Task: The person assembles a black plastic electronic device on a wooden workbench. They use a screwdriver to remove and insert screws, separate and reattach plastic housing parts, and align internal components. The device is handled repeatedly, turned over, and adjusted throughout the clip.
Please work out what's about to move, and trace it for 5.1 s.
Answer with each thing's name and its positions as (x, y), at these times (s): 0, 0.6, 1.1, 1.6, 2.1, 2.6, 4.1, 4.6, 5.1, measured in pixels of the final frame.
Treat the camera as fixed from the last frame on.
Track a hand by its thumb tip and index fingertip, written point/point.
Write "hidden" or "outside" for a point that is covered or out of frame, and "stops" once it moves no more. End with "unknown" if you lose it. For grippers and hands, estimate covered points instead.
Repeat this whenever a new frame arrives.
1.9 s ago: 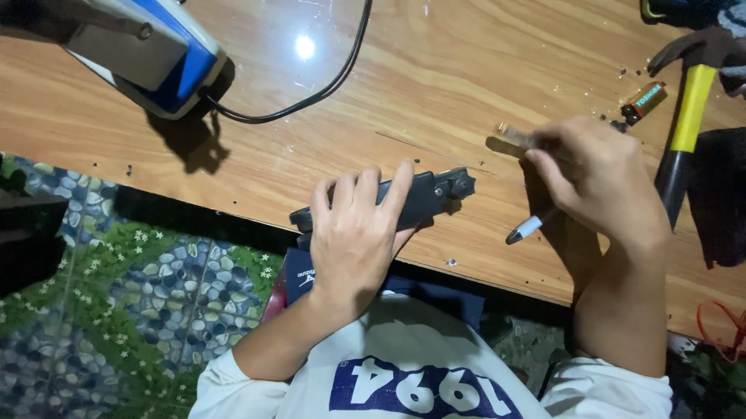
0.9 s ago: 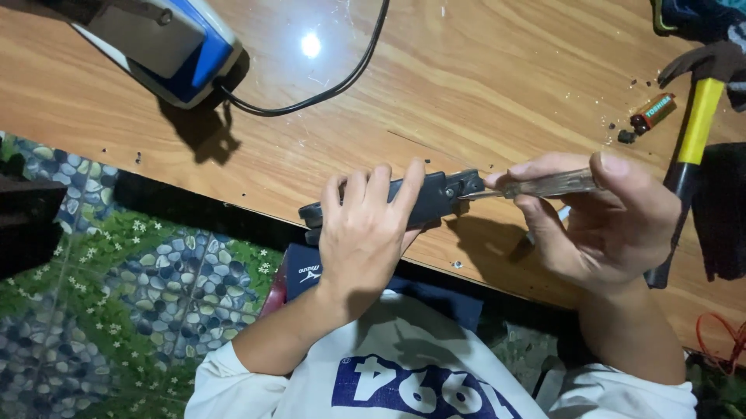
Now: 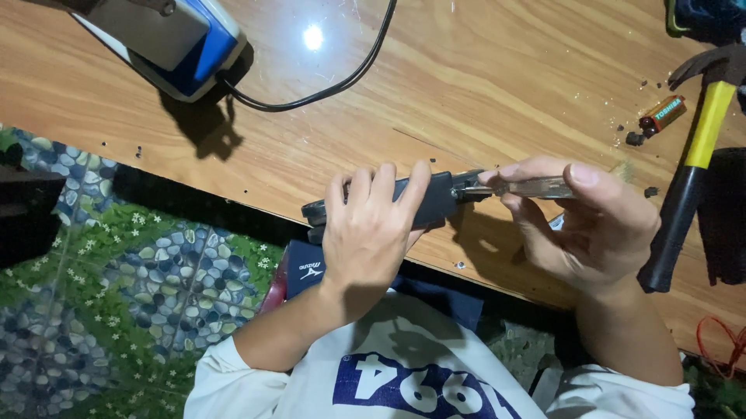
black plastic device housing: (406, 201) (406, 201) (406, 200) (405, 202) (398, 199) (406, 183) (403, 166) (399, 163) (400, 161)
clear-handled screwdriver: (527, 187) (528, 189) (521, 189) (508, 193) (480, 177) (497, 155) (515, 139) (526, 134) (513, 132)
left hand: (422, 214)/(418, 157) (419, 218)/(418, 157) (423, 212)/(418, 155) (427, 211)/(417, 155) (420, 216)/(415, 153) (426, 209)/(429, 137) (452, 194)/(420, 125) (440, 194)/(415, 123) (435, 193)/(420, 117)
right hand: (508, 209)/(577, 174) (505, 210)/(580, 177) (501, 213)/(554, 163) (518, 210)/(550, 172) (501, 193)/(496, 146) (505, 162)/(524, 131) (507, 130)/(577, 87) (507, 148)/(572, 124) (500, 155)/(560, 109)

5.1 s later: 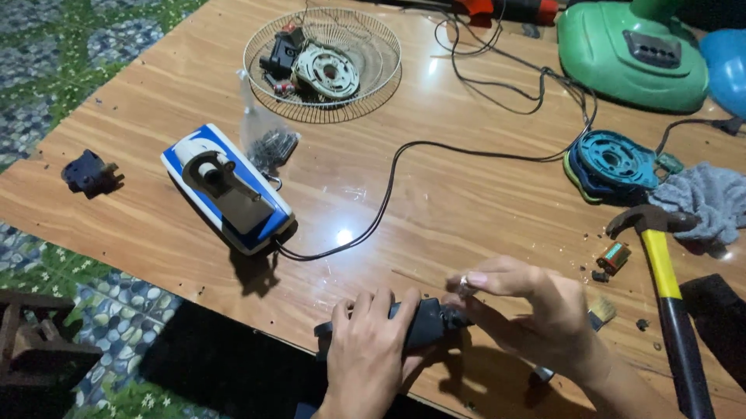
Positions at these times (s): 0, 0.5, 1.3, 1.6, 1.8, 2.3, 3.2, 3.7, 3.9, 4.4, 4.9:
clear-handled screwdriver: (459, 293) (467, 295) (463, 293) (470, 301) (468, 295) (469, 290) (457, 295) (455, 286) (465, 288) (460, 296) (483, 269)
right hand: (460, 310)/(476, 278) (459, 311)/(490, 276) (466, 309)/(474, 274) (460, 323)/(488, 282) (474, 312)/(484, 277) (469, 313)/(490, 269) (473, 305)/(464, 279) (467, 300)/(459, 273) (468, 294)/(474, 263) (471, 299)/(468, 269) (479, 267)/(489, 238)

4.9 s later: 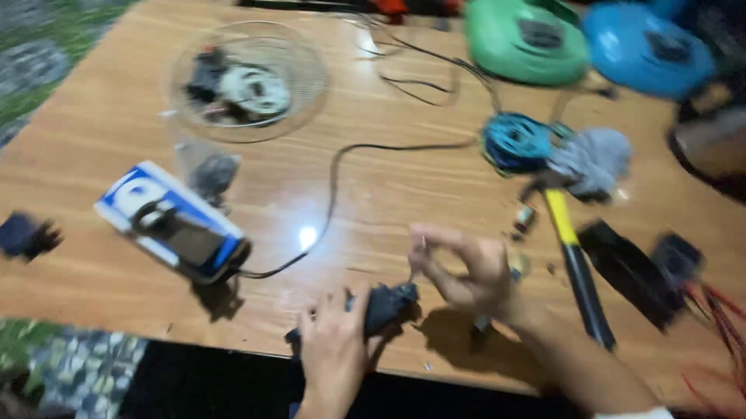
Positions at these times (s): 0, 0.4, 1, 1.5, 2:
black plastic device housing: (364, 314) (362, 298) (388, 301) (385, 305) (518, 159)
left hand: (389, 334)/(363, 284) (375, 320)/(349, 274) (402, 321)/(373, 281) (405, 326)/(376, 287) (360, 307)/(360, 305)
right hand: (414, 257)/(417, 230) (429, 280)/(421, 250) (424, 300)/(412, 276) (427, 316)/(416, 282) (549, 188)/(558, 166)

